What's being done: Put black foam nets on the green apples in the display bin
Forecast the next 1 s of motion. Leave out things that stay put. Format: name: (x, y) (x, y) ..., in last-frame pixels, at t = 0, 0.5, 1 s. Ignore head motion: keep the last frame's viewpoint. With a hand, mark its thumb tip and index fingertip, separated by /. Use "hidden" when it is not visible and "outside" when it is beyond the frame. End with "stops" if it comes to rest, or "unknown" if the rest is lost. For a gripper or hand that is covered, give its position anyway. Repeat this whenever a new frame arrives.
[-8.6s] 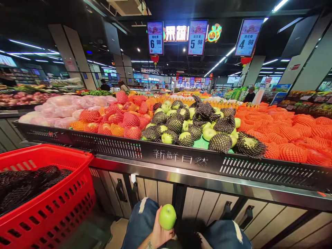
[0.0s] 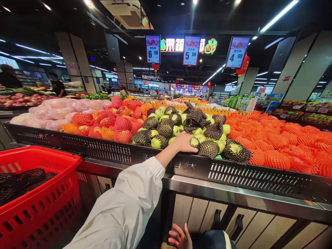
left hand: (196, 152)/(193, 139) (205, 140)/(201, 135) (208, 134)/(197, 128)

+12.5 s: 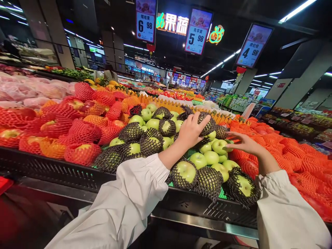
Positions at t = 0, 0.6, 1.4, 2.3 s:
green apple: (205, 124) (188, 117) (207, 138) (196, 143)
black foam net: (206, 124) (190, 117) (209, 138) (197, 144)
bunch of black foam nets: hidden (200, 127) (234, 121) (216, 117)
left hand: (200, 135)/(208, 117) (191, 125)/(187, 108) (205, 148)/(208, 129) (193, 152)/(201, 138)
right hand: (226, 147)/(224, 135) (191, 147)/(192, 125) (227, 132)/(234, 123) (213, 128)/(217, 120)

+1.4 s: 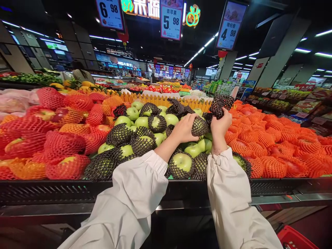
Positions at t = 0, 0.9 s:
green apple: (198, 127) (188, 134)
black foam net: (200, 127) (190, 135)
bunch of black foam nets: (220, 107) (204, 105)
left hand: (197, 137)/(198, 118) (187, 143)/(193, 128)
right hand: (215, 118)/(221, 108) (202, 116)/(206, 108)

